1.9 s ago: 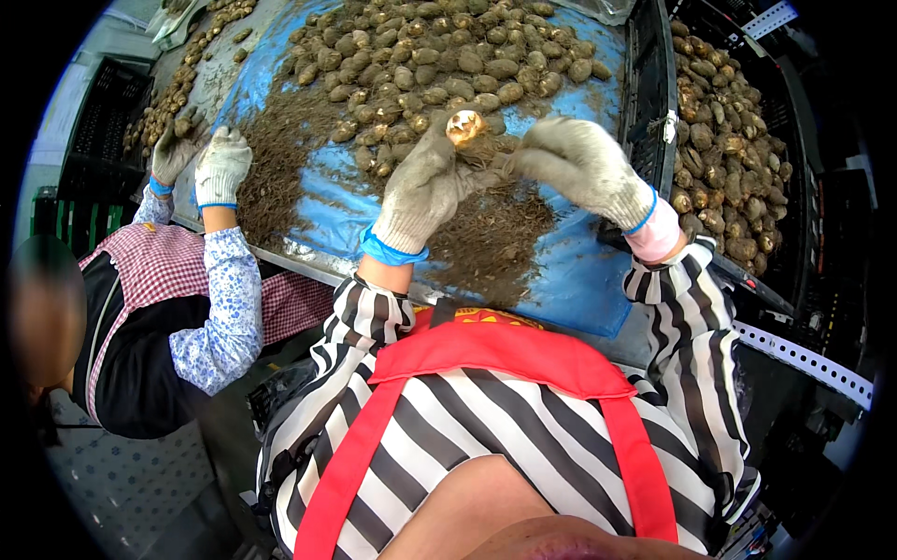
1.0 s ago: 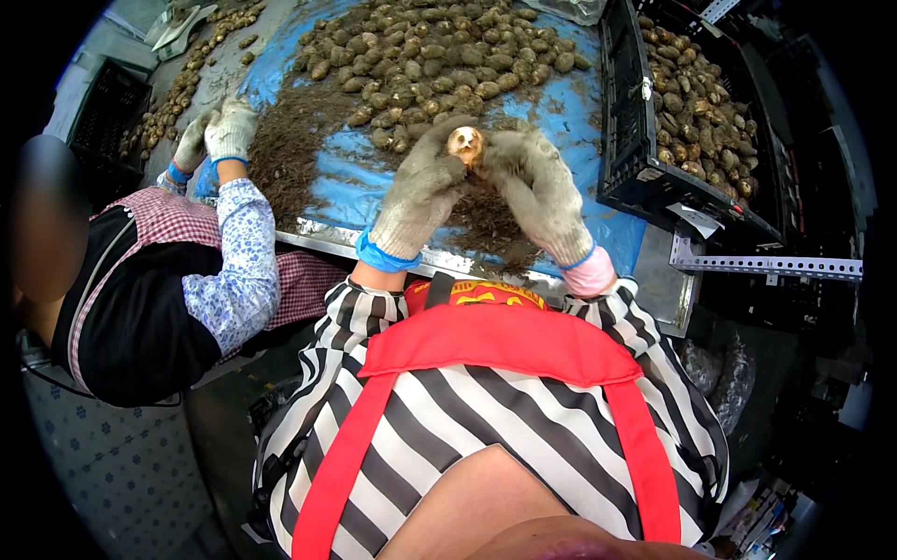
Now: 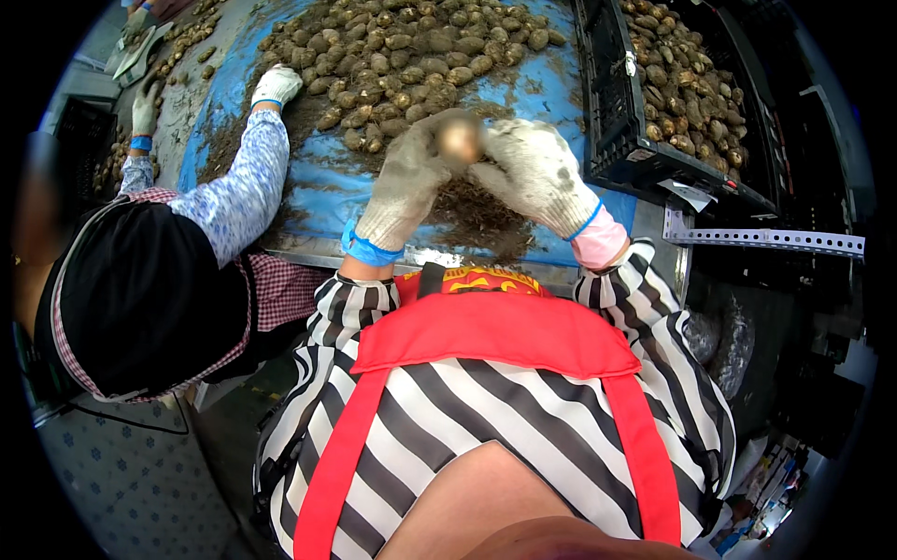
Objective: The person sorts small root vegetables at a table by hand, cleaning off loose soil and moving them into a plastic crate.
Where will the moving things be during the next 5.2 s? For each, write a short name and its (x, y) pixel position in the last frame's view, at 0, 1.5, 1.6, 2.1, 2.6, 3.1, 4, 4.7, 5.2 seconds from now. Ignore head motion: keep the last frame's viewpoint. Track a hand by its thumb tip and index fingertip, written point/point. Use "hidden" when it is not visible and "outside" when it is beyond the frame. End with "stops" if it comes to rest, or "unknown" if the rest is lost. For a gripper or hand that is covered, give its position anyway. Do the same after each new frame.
taro root with a white cut end: (460, 141) (464, 131) (474, 143) (475, 142) (482, 145) (488, 155) (490, 154) (486, 157) (485, 163)
left hand: (463, 158)/(456, 114) (450, 143)/(455, 115) (466, 153)/(469, 119) (479, 161)/(472, 128) (472, 151)/(470, 116) (469, 145)/(484, 127) (472, 168)/(488, 138) (463, 156)/(481, 147) (460, 159)/(477, 154)
right hand: (475, 167)/(492, 153) (483, 144)/(488, 121) (493, 132)/(492, 119) (492, 149)/(489, 117) (528, 111)/(497, 114) (519, 120)/(506, 117) (531, 127)/(512, 127) (511, 147)/(504, 126) (518, 145)/(505, 134)

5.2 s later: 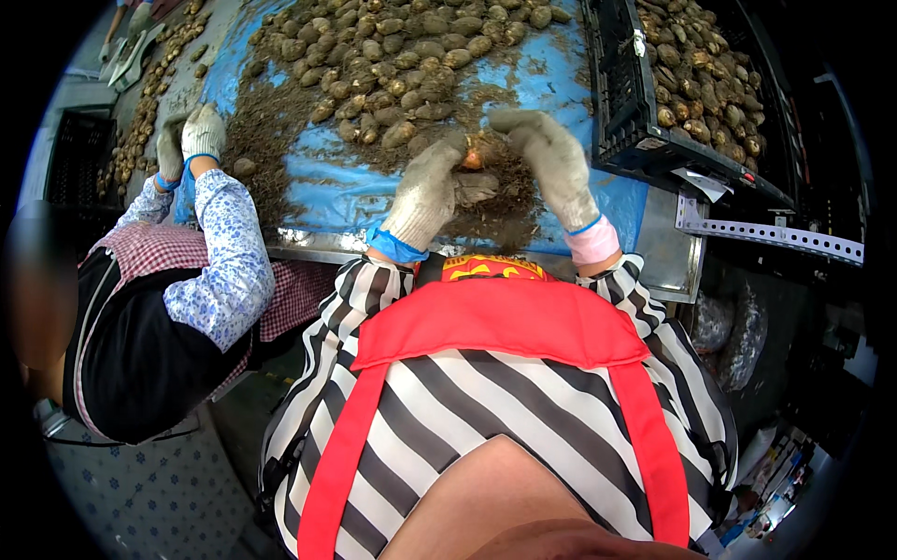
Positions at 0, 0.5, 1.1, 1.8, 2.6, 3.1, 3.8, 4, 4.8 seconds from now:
taro root with a white cut end: (481, 151) (480, 148) (371, 108) hidden hidden hidden hidden hidden hidden
round hairy brown taro root: hidden hidden hidden hidden (444, 97) (434, 115) (442, 109) (439, 109) (429, 103)
left hand: (454, 147)/(473, 141) (456, 139)/(481, 137) (366, 86)/(393, 84) (392, 108)/(388, 109) (389, 123)/(392, 116) (432, 114)/(429, 94) (428, 122)/(428, 89) (435, 119)/(428, 83) (428, 120)/(421, 80)
right hand: (514, 132)/(501, 119) (517, 132)/(504, 119) (529, 159)/(519, 161) (512, 159)/(508, 160) (458, 85)/(458, 84) (456, 109)/(449, 97) (468, 110)/(464, 88) (466, 127)/(463, 103) (466, 187)/(463, 178)

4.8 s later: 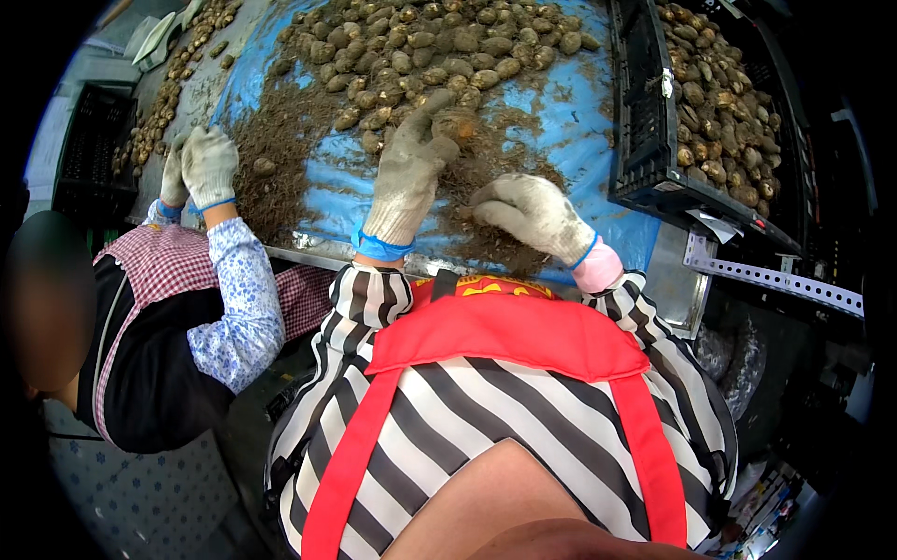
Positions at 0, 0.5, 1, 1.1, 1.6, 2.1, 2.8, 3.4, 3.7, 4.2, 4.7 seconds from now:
round hairy brown taro root: (455, 129) (465, 142) (477, 141) (477, 137) (472, 155) (473, 159) (481, 163) (474, 155) (469, 159) (468, 166) (471, 168)
left hand: (453, 147)/(448, 104) (470, 155)/(462, 115) (477, 162)/(475, 108) (470, 159)/(465, 105) (477, 167)/(468, 130) (495, 175)/(460, 116) (491, 182)/(464, 112) (481, 174)/(452, 119) (487, 171)/(452, 122) (490, 188)/(458, 116) (488, 195)/(451, 111)
right hand: (484, 215)/(482, 205) (484, 166)/(479, 145) (497, 155)/(485, 166) (492, 153)/(485, 161) (506, 166)/(500, 141) (498, 150)/(493, 139) (498, 159)/(499, 151) (497, 142)/(487, 136) (494, 147)/(487, 136) (486, 165)/(476, 140) (506, 152)/(492, 130)

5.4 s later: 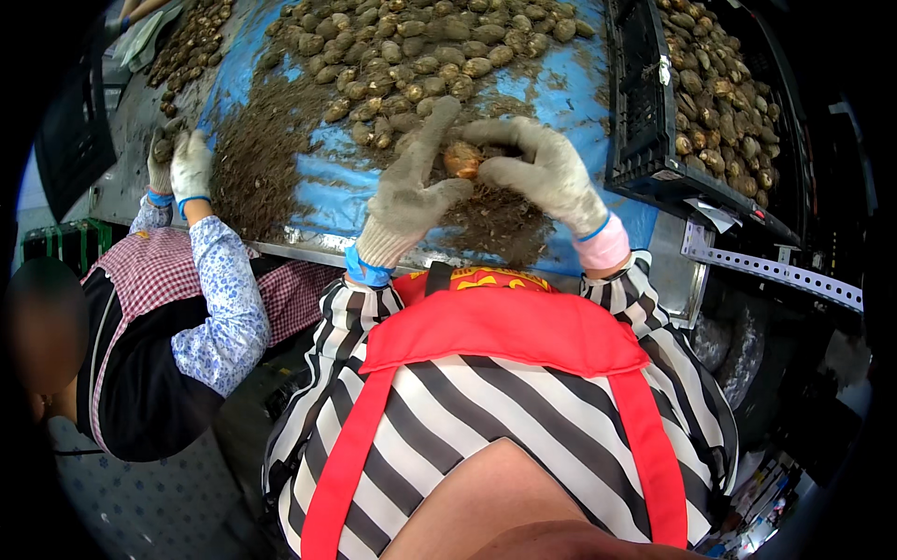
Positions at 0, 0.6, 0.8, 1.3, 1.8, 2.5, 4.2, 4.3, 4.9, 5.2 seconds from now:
round hairy brown taro root: (462, 160) (458, 168) (464, 166) (475, 172) (482, 171) (478, 161) hidden hidden hidden hidden
oblong brown taro root: hidden hidden hidden hidden (450, 121) (450, 121) (450, 121) (450, 121) (457, 117) (487, 133)
left hand: (477, 189)/(444, 108) (489, 190)/(451, 105) (475, 193)/(443, 106) (483, 192)/(463, 121) (462, 180)/(480, 135) (446, 153)/(492, 147) (245, 16)/(265, 5) (265, 18)/(285, 10) (464, 123)/(451, 96) (501, 144)/(488, 106)
right hand: (490, 154)/(476, 133) (466, 160)/(459, 143) (505, 119)/(501, 121) (510, 143)/(498, 135) (510, 140)/(496, 129) (543, 126)/(512, 130) (526, 167)/(511, 161) (524, 168)/(510, 163) (519, 168)/(505, 162) (513, 126)/(495, 114)

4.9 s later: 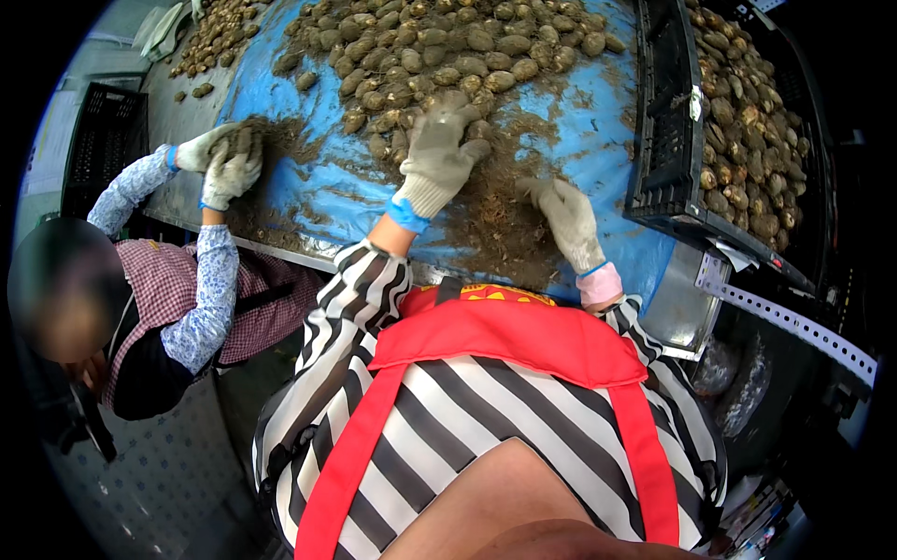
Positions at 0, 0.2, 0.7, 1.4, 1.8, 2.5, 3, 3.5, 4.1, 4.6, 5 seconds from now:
oblong brown taro root: (476, 134) (505, 157) (518, 171) (519, 174) (518, 170) (530, 194) (519, 187) (529, 193) (521, 168) (488, 117) (507, 134)
left hand: (484, 141)/(472, 112) (517, 171)/(507, 129) (516, 184)/(514, 152) (508, 193)/(515, 151) (517, 188)/(510, 149) (531, 212)/(539, 175) (511, 197)/(508, 161) (513, 199)/(529, 166) (511, 201)/(530, 165) (463, 145)/(488, 121) (504, 170)/(517, 144)
right hand: (536, 192)/(523, 183) (531, 153)/(514, 137) (552, 147)/(533, 142) (553, 160)/(538, 142) (540, 177)/(532, 151) (536, 159)/(521, 160) (540, 179)/(533, 170) (567, 186)/(534, 164) (537, 140)/(530, 104) (548, 193)/(529, 163) (514, 150)/(509, 113)

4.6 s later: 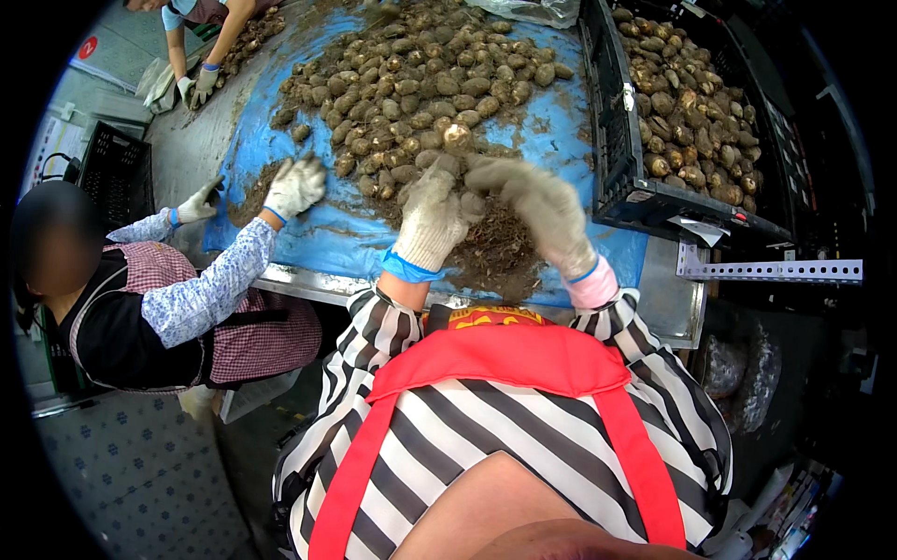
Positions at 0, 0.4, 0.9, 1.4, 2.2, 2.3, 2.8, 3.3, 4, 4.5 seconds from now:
oblong brown taro root: (455, 143) (471, 153) (493, 178) (483, 178) (486, 172) (476, 165) (491, 171) (442, 216) hidden hidden
left hand: (436, 168)/(456, 147) (474, 186)/(483, 163) (493, 206)/(496, 179) (485, 198)/(488, 180) (476, 181)/(483, 143) (455, 172)/(476, 141) (470, 181)/(488, 170) (448, 242)/(457, 245) (389, 142)/(386, 137) (430, 142)/(421, 135)
right hand: (507, 187)/(488, 165) (476, 160)/(469, 132) (499, 141)/(478, 140) (491, 161)/(469, 154) (537, 132)/(517, 126) (540, 140)/(519, 126) (494, 171)/(490, 158) (522, 217)/(510, 210) (505, 252)/(495, 243) (503, 250)/(492, 245)

